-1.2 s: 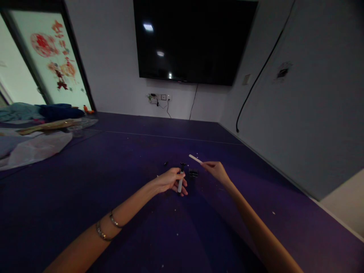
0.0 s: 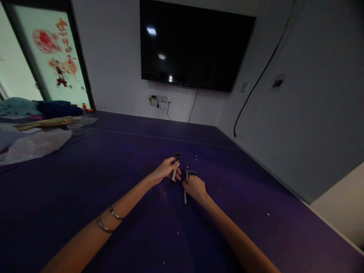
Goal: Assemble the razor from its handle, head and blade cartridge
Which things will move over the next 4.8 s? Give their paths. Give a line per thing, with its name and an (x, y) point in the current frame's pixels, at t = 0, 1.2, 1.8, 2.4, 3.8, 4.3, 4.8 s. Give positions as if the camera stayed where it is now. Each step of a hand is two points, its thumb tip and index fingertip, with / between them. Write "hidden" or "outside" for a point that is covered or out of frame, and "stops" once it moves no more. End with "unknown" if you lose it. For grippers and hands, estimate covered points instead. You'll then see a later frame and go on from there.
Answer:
black and gray razor handle: (175, 170) (176, 173) (175, 174) (175, 176) (183, 176) stops
green-striped blade cartridge: hidden (191, 172) (192, 173) (190, 169) (187, 162) stops
left hand: (180, 164)/(180, 165) (181, 167)/(180, 168) (180, 169)/(180, 169) (182, 170)/(180, 171) (191, 180)/(185, 179) stops
right hand: (186, 181)/(188, 183) (194, 174)/(192, 173) (195, 173)/(193, 174) (193, 171)/(189, 169) (192, 165)/(189, 163) (191, 165)/(190, 163) (191, 164)/(195, 162)

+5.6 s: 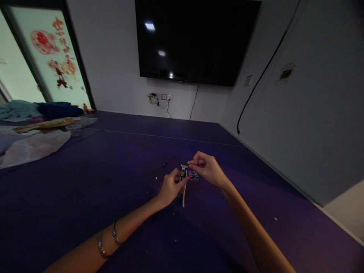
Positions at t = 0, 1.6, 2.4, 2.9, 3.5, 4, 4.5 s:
black and gray razor handle: (182, 179) (174, 170) (177, 179) (177, 183) stops
green-striped blade cartridge: (184, 165) (170, 151) (179, 166) (181, 171) stops
left hand: (189, 178)/(183, 180) (175, 157)/(180, 159) unknown
right hand: (190, 166)/(196, 165) (184, 167)/(185, 173) (179, 178)/(184, 187) (178, 184)/(181, 190) (195, 179)/(192, 167) (195, 180)/(194, 169) (196, 180)/(195, 168)

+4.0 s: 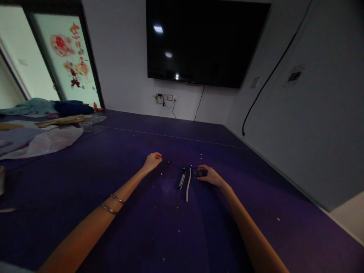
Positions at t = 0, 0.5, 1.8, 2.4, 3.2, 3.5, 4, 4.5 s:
dark blade cartridge: (169, 162) (169, 162) (181, 150) (185, 153) (183, 159) (183, 160) (195, 159) (199, 171)
left hand: (162, 159)/(163, 157) (170, 164)/(168, 163) (179, 154)/(181, 153) (182, 158)/(184, 156) (183, 160)/(184, 162) (181, 156)/(181, 158) (184, 163)/(183, 158) (196, 177)/(197, 169)
right hand: (198, 178)/(198, 167) (199, 178)/(199, 167) (197, 158)/(197, 156) (186, 155)/(187, 154) (185, 165)/(182, 157) (186, 163)/(184, 160) (200, 163)/(198, 161) (204, 171)/(200, 171)

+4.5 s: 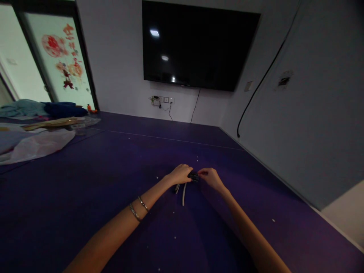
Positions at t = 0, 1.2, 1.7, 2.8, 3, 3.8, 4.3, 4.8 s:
black and gray razor handle: (177, 187) (177, 187) (177, 187) (177, 187) (180, 178) (180, 174) (185, 173) (229, 186)
green-striped blade cartridge: hidden hidden hidden hidden hidden (181, 166) (187, 160) (224, 172)
left hand: (193, 180)/(193, 172) (194, 181)/(194, 177) (193, 182)/(194, 179) (183, 181)/(178, 181) (184, 185)/(177, 184) (181, 179)/(178, 181) (187, 177)/(183, 177) (188, 192)/(183, 191)
right hand: (200, 174)/(197, 174) (200, 176)/(195, 176) (200, 176)/(195, 176) (204, 175)/(201, 174) (204, 175)/(201, 174) (196, 170)/(196, 168) (187, 170)/(188, 169) (227, 180)/(226, 180)

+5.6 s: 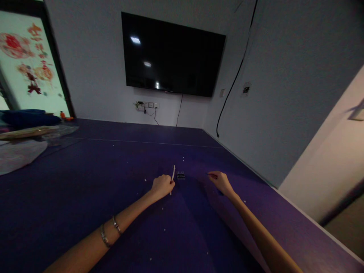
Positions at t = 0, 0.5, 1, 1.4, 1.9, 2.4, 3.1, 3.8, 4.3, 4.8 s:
white toothbrush: (172, 180) (192, 183) (231, 183) (234, 187) (230, 186) (229, 181) stops
blade cartridge tray: (180, 175) (180, 175) (180, 175) (180, 175) (182, 176) (181, 176) (205, 189) (235, 185) (232, 183) (231, 182)
left hand: (173, 182)/(170, 185) (190, 187)/(188, 185) (179, 177)/(177, 174) (178, 180)/(177, 169) (180, 182)/(180, 169) (179, 178)/(180, 168) (204, 196)/(205, 178) (179, 185)/(177, 177) stops
right hand: (210, 177)/(207, 176) (191, 176)/(189, 177) (224, 175)/(221, 177) (229, 183)/(228, 186) (225, 182)/(224, 185) (227, 178)/(226, 179) (209, 198)/(202, 183) (241, 189)/(233, 180) (235, 183)/(231, 172) (229, 187)/(229, 186)

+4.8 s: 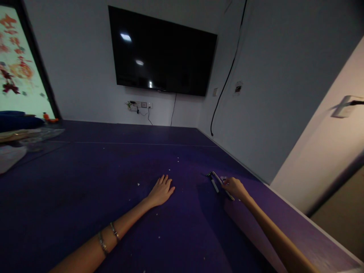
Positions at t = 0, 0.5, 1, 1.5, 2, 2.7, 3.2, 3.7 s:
left hand: (175, 187)/(172, 181) (175, 187)/(172, 181) (174, 187)/(173, 181) (159, 178)/(161, 175) (132, 182)/(133, 177) stops
right hand: (224, 186)/(224, 185) (223, 186)/(222, 187) (222, 183)/(223, 185) (196, 180)/(194, 177) (184, 187)/(185, 179) (187, 185)/(185, 179) stops

